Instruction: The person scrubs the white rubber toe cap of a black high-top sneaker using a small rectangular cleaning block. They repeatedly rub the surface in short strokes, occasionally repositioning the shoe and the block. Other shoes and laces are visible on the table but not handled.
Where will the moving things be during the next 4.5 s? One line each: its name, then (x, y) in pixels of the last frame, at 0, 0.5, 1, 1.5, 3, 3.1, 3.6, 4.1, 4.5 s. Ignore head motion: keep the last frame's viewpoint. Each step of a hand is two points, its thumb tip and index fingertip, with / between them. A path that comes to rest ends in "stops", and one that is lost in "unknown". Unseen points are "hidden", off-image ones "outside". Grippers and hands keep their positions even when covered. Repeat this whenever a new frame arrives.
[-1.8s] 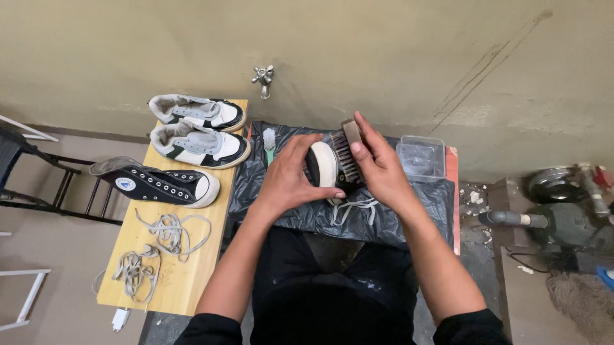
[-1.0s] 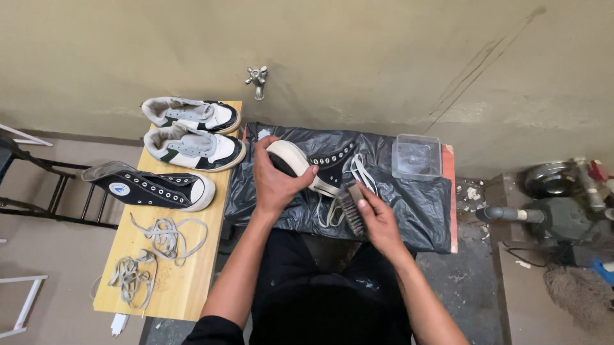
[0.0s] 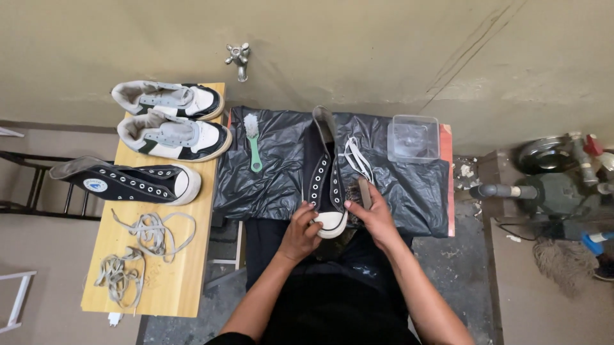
black high-top sneaker: (324, 174) (324, 182) (323, 171) (324, 170) (328, 156) stops
wooden block scrub brush: (360, 198) (360, 138) (354, 122) (355, 118) (391, 104) (414, 104) (405, 132) (402, 132) (408, 134)
left hand: (325, 225)/(321, 223) (334, 156)/(339, 144) (295, 157)/(302, 143) (324, 142)/(317, 139) (343, 246)/(342, 235) (353, 250)/(344, 234) (323, 196)/(315, 205) (327, 206)/(322, 206) (324, 212)/(327, 210)
right hand: (346, 203)/(360, 178) (329, 151)/(375, 108) (344, 142)/(358, 96) (344, 136)/(360, 93) (377, 96)/(394, 86) (417, 97)/(432, 79) (408, 147)/(409, 125) (396, 149)/(404, 134) (410, 147)/(411, 130)

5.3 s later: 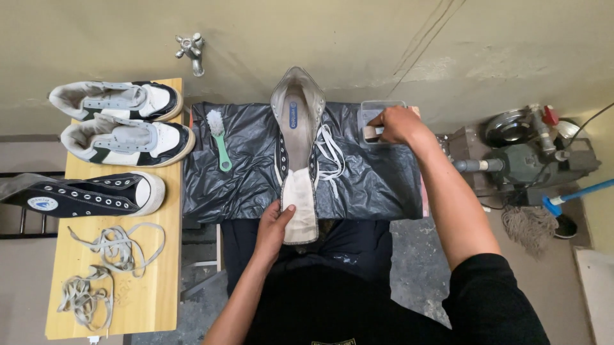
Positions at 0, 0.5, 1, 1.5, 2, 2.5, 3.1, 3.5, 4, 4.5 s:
wooden block scrub brush: (373, 132) (374, 125) (373, 121) (371, 120) (375, 121) (372, 123) (372, 119) (375, 118) (388, 110) (384, 116)
left hand: (295, 202)/(296, 201) (293, 206)/(296, 204) (295, 204)/(298, 204) (295, 204)/(300, 203) (294, 211)/(297, 205) (292, 210)/(296, 205) (292, 208)/(298, 206) (292, 208)/(297, 205) (295, 209)/(298, 205) (297, 216)/(297, 208)
right hand: (380, 138)/(369, 126) (377, 136)/(372, 120) (374, 132)/(376, 119) (372, 132)/(375, 119) (375, 132)/(370, 111) (370, 138)/(373, 117) (370, 132)/(377, 109) (368, 127)/(383, 117) (384, 106)/(395, 96) (378, 120)/(389, 110)

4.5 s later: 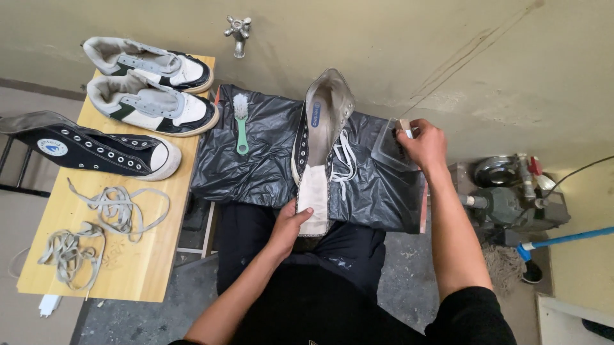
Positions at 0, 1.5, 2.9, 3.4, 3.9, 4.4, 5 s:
black high-top sneaker: (319, 146) (323, 137) stops
wooden block scrub brush: (406, 131) (318, 159) (328, 181) (315, 201) (323, 158) (319, 223) (328, 192)
left hand: (314, 207)/(314, 200) (304, 198)/(307, 195) (299, 197)/(306, 195) (301, 194)/(311, 192) (303, 195)/(312, 192) (300, 196)/(311, 193) (308, 193)/(318, 189)
right hand: (400, 134)/(411, 127) (317, 168)/(321, 148) (333, 192)/(328, 169) (320, 215)/(315, 195) (326, 169)/(325, 150) (322, 236)/(318, 215) (325, 207)/(327, 181)

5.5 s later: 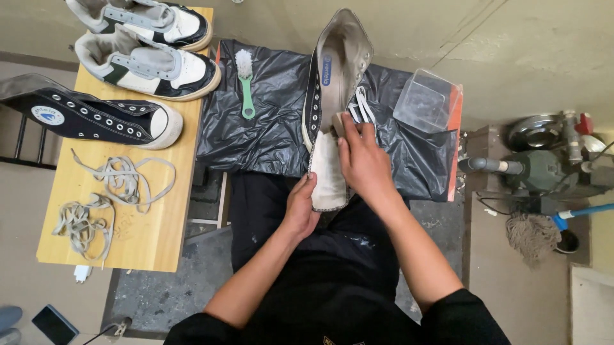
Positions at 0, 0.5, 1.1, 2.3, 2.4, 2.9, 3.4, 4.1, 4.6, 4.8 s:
wooden block scrub brush: (342, 127) (339, 196) (326, 156) (322, 198) (329, 177) (325, 167) (333, 129) (336, 132) (318, 199) (325, 173)
right hand: (342, 142)/(343, 115) (341, 212)/(340, 185) (326, 171)/(326, 145) (328, 210)/(315, 187) (334, 190)/(325, 168) (331, 182)/(322, 158) (336, 144)/(333, 119) (339, 148)/(337, 121) (324, 212)/(313, 192) (333, 186)/(320, 163)

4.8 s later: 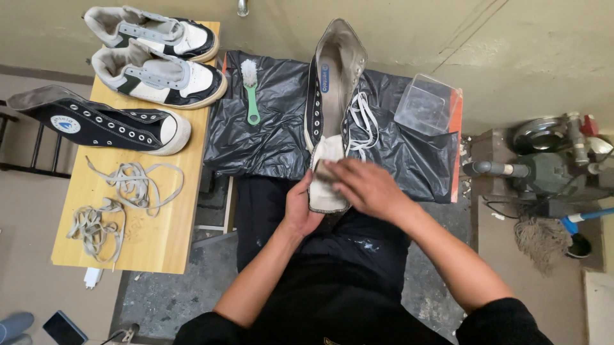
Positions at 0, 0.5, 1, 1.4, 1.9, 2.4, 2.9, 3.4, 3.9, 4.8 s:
wooden block scrub brush: (328, 172) (328, 185) (327, 133) (327, 201) (333, 149) (352, 150) (339, 200) (331, 147) (349, 175) (349, 139)
right hand: (336, 185)/(323, 163) (336, 198)/(324, 181) (331, 145)/(326, 125) (332, 215)/(323, 198) (334, 162)/(336, 139) (353, 164)/(353, 141) (342, 215)/(338, 192) (334, 159)/(330, 138) (350, 191)/(347, 168) (348, 154)/(350, 130)

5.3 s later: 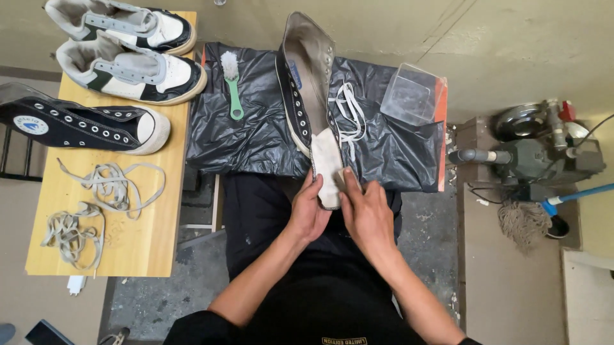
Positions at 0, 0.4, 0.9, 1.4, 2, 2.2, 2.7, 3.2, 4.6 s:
black high-top sneaker: (311, 103) (313, 105) (318, 105) (315, 106) (316, 108) (311, 112) (313, 113) (312, 112) (308, 115)
wooden block scrub brush: (344, 183) (329, 130) (346, 191) (325, 125) (337, 183) (322, 138) (304, 202) (284, 212) (299, 150)
left hand: (321, 172)/(321, 156) (315, 179)/(316, 168) (317, 177)/(325, 165) (339, 199)/(339, 187) (293, 185)/(303, 170) (278, 188)/(288, 171) (270, 180)/(291, 168) (268, 183)/(289, 175) (254, 176)/(275, 162)
right hand: (344, 196)/(346, 171) (333, 146)/(328, 123) (348, 207)/(345, 182) (327, 137)/(324, 115) (338, 197)/(330, 168) (321, 154)/(319, 125) (310, 220)/(300, 195) (291, 226)/(275, 205) (289, 161)/(289, 141)

